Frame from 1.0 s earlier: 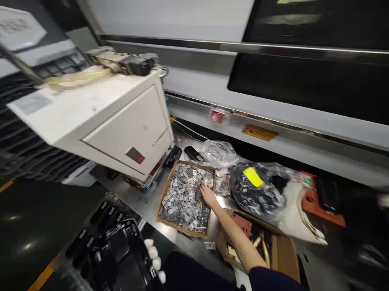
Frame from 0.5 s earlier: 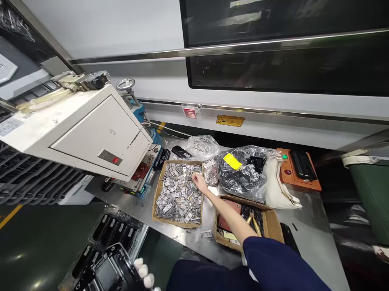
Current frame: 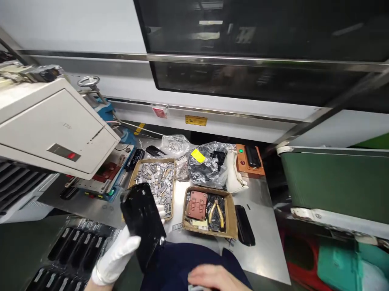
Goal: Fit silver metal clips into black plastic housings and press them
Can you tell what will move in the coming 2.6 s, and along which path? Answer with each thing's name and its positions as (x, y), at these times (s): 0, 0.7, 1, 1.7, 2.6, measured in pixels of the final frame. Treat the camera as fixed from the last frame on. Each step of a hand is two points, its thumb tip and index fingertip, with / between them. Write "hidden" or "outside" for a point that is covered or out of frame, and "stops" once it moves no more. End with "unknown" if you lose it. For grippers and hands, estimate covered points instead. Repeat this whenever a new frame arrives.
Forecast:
black plastic housing: hidden (203, 228) (210, 240) (200, 234) (192, 212)
silver metal clip: (198, 288) (259, 269) (257, 265) (212, 257) (202, 224)
right hand: (201, 288)/(187, 277) (256, 262)/(247, 251) (261, 272)/(261, 257) (212, 263)/(210, 252) (209, 226)/(200, 222)

